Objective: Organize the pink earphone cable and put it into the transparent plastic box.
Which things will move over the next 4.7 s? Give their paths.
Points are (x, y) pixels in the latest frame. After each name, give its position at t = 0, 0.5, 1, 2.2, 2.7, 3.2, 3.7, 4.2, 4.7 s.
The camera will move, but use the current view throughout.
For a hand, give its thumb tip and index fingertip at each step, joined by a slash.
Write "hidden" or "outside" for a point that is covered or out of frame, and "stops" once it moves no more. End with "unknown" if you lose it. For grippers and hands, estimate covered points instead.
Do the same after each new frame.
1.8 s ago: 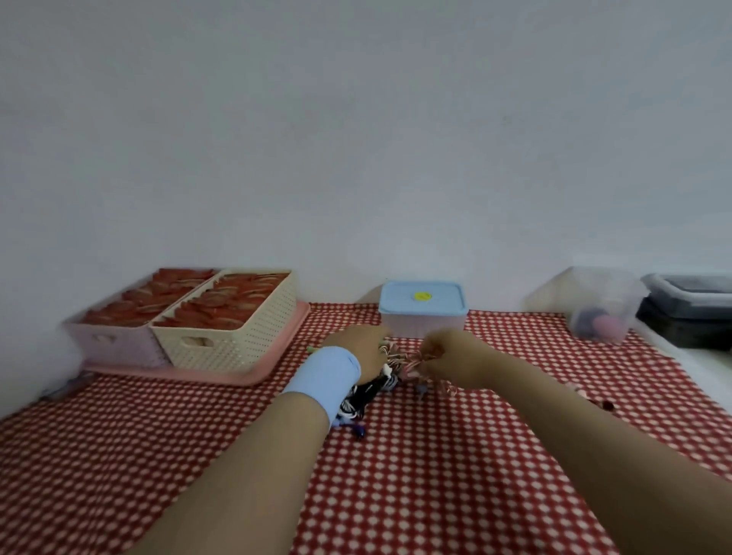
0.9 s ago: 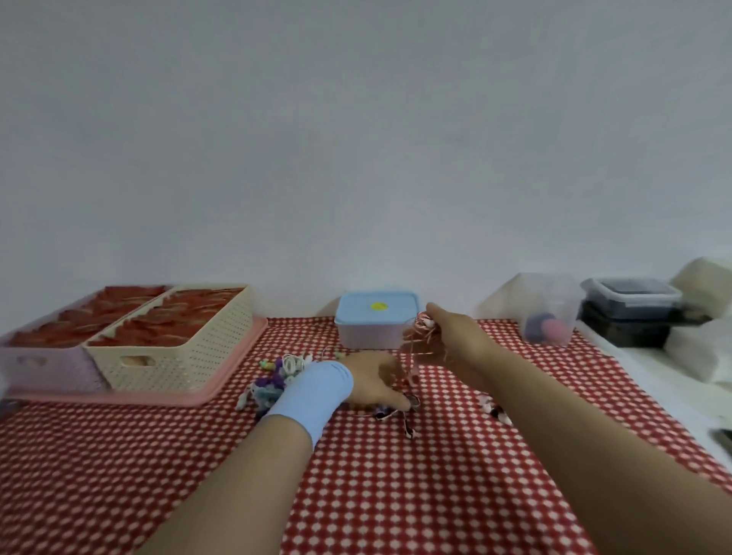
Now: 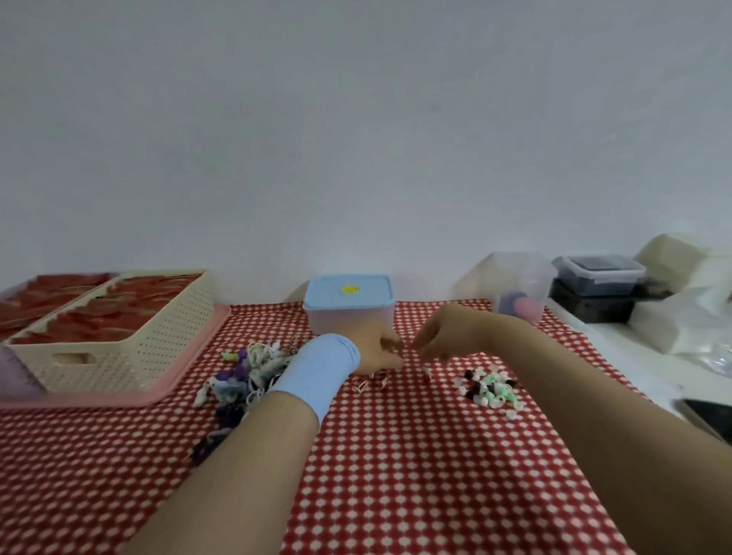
pink earphone cable: (375, 378) (417, 363) hidden (397, 375) (403, 376) (401, 376) (398, 371) (404, 381) (404, 374)
left hand: (404, 359)/(403, 344) (413, 358)/(432, 351) (422, 343)/(429, 340) (401, 352)/(413, 357) (408, 358)/(418, 358) (406, 356)/(414, 357) (402, 349)/(410, 348) (412, 362)/(422, 366) (408, 357)/(414, 353)
right hand: (420, 356)/(410, 350) (448, 347)/(443, 344) (452, 391)/(448, 385) (416, 361)/(407, 358) (421, 366)/(410, 359) (420, 358)/(413, 352) (417, 353)/(408, 346) (423, 369)/(414, 365) (420, 361)/(415, 351)

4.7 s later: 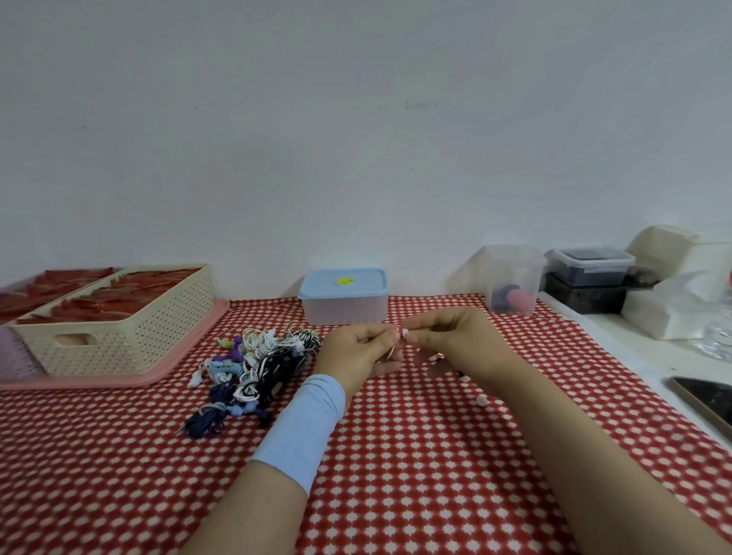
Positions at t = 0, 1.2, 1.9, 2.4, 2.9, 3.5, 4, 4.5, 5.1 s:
pink earphone cable: (392, 351) (384, 355) (392, 352) (363, 355) (384, 337) (392, 342) (423, 358) (420, 360) (398, 349)
pink silicone ear tip: (405, 333) (408, 324) (406, 328) (346, 311) (351, 302) (376, 354) hidden hidden hidden
pink silicone ear tip: hidden hidden hidden hidden hidden (435, 341) hidden hidden (406, 318)
left hand: (396, 334)/(402, 331) (401, 328)/(405, 318) (399, 332)/(402, 323) (354, 320)/(352, 307) (358, 310)/(355, 297) (381, 359)/(387, 354) (430, 352)/(442, 344) (432, 349)/(432, 347) (395, 321)/(407, 320)
right hand: (407, 336)/(403, 327) (413, 326)/(396, 325) (410, 327)/(398, 332) (389, 344)/(384, 323) (386, 324)/(394, 335) (446, 325)/(424, 318) (444, 338)/(424, 332) (434, 334)/(426, 331) (409, 319)/(399, 319)

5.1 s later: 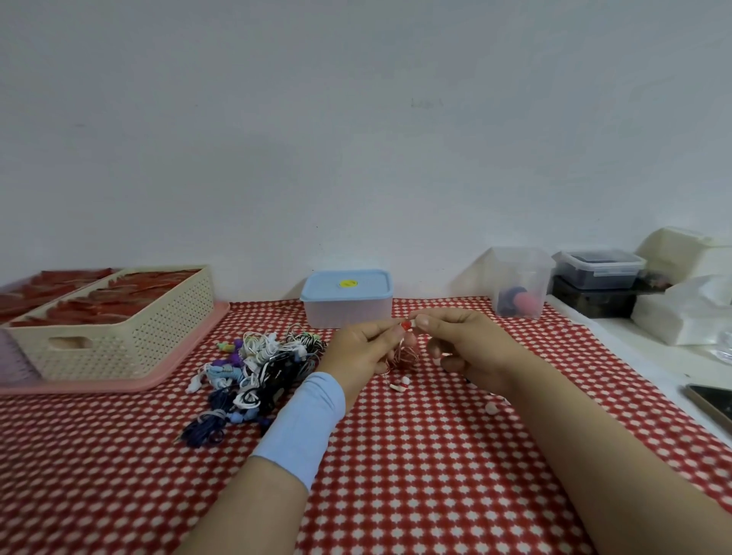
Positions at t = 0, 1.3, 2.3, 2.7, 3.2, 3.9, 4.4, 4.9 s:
pink silicone ear tip: (413, 323) (413, 330) (411, 336) (409, 337) (406, 336) (408, 341) (410, 338) (409, 332)
left hand: (401, 326)/(414, 325) (408, 335)/(421, 332) (405, 340)/(413, 338) (407, 342)/(418, 343) (401, 337)/(410, 342) (398, 342)/(406, 340) (404, 345)/(413, 344) (403, 336)/(417, 337)
right hand: (415, 324)/(405, 324) (417, 330)/(404, 328) (411, 332)/(405, 341) (411, 332)/(406, 340) (412, 339)/(404, 335) (411, 346)/(401, 339) (413, 339)/(406, 342) (413, 331)/(407, 329)

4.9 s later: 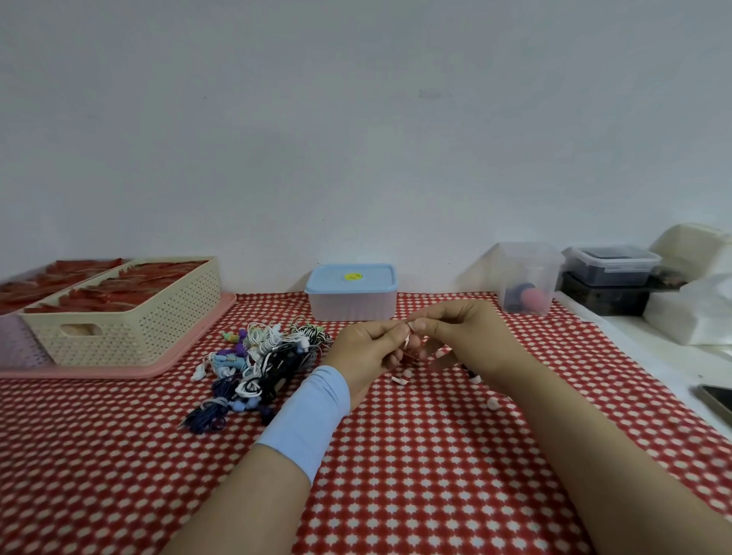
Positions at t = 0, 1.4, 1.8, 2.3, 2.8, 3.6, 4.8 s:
light blue box lid: (352, 278) (352, 278) (352, 278) (352, 278) (352, 278) (349, 274) (462, 295)
left hand: (406, 330)/(420, 331) (406, 330)/(411, 324) (409, 336)/(416, 331) (409, 339)/(414, 335) (386, 330)/(390, 329) (321, 272)/(317, 270) (441, 311)/(422, 301)
right hand: (416, 324)/(410, 322) (419, 319)/(410, 308) (417, 335)/(405, 332) (415, 338)/(407, 335) (405, 361)/(403, 356) (361, 295)/(382, 289) (473, 321)/(486, 294)

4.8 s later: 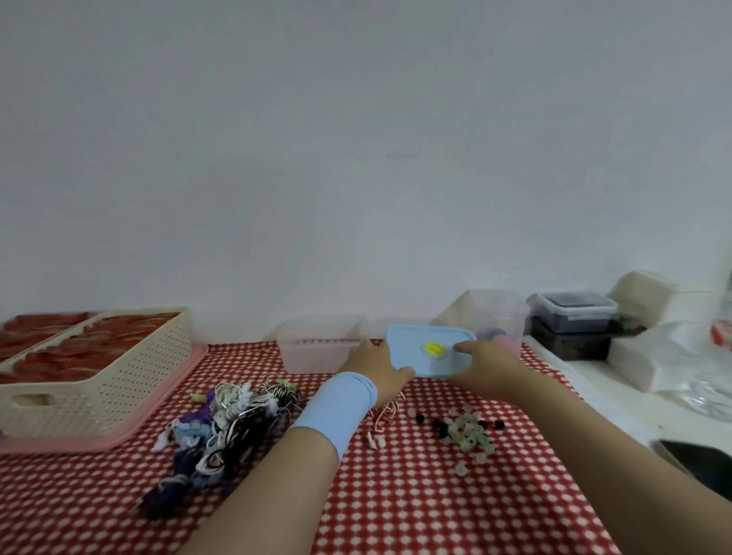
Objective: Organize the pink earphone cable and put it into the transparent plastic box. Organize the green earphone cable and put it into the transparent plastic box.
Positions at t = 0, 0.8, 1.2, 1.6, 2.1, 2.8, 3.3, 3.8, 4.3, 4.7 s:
pink earphone cable: (383, 417) (361, 398) (337, 307) (322, 327) hidden hidden hidden hidden hidden (329, 348)
green earphone cable: (284, 388) (284, 388) (284, 388) (284, 388) (284, 388) (270, 373) (287, 335) (298, 316) (341, 361) (391, 425)
light blue box lid: (431, 350) (424, 374) stops
left hand: (410, 367)/(394, 354) (355, 400)/(363, 382) (322, 310)/(327, 296) (310, 329)/(315, 315) (266, 358)/(273, 360) (233, 375)/(267, 350) (271, 341)/(270, 321) (257, 363)/(268, 353) (321, 355)/(322, 367) (351, 394)/(347, 389)
right hand: (443, 376)/(455, 345) (372, 404)/(376, 401) (339, 309)/(340, 304) (317, 324)/(325, 318) (291, 349)/(279, 350) (281, 367)/(281, 366) (304, 331)/(302, 334) (315, 313)/(305, 316) (348, 352)/(339, 356) (404, 420)/(394, 408)

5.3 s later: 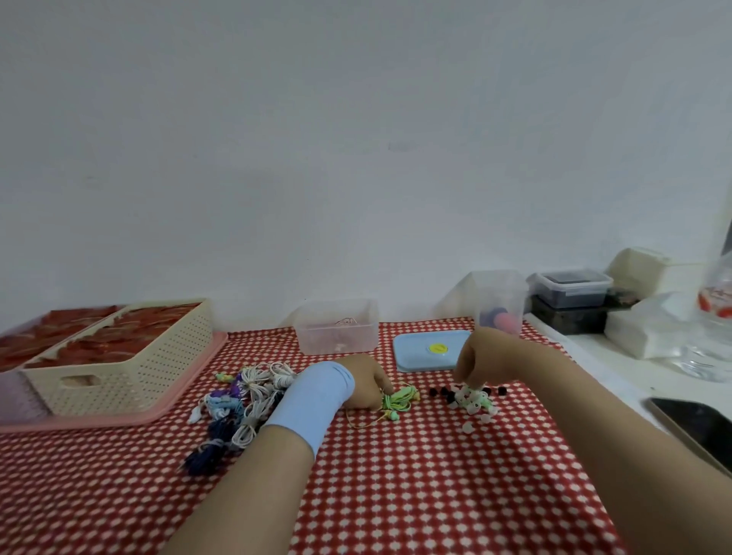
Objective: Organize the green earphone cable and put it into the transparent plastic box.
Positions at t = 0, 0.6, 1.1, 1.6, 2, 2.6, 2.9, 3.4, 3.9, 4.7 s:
green earphone cable: (399, 400) (398, 407) (385, 398) (374, 392) (377, 391) (387, 406) (393, 408) (393, 411) stops
left hand: (380, 397)/(396, 389) (412, 387)/(416, 388) (387, 378)/(394, 373) (383, 367)/(388, 362) (387, 367)/(390, 359) (384, 368)/(391, 359) (390, 371)/(396, 365) (385, 368)/(391, 360) (386, 373)/(385, 367) (386, 371)/(393, 367)
right hand: (472, 386)/(459, 387) (458, 385)/(466, 386) (413, 366)/(410, 370) (401, 364)/(396, 374) (397, 358)/(389, 366) (396, 359)/(385, 366) (397, 363)/(388, 371) (394, 358)/(386, 361) (391, 374)/(388, 365) (394, 366)/(380, 372)

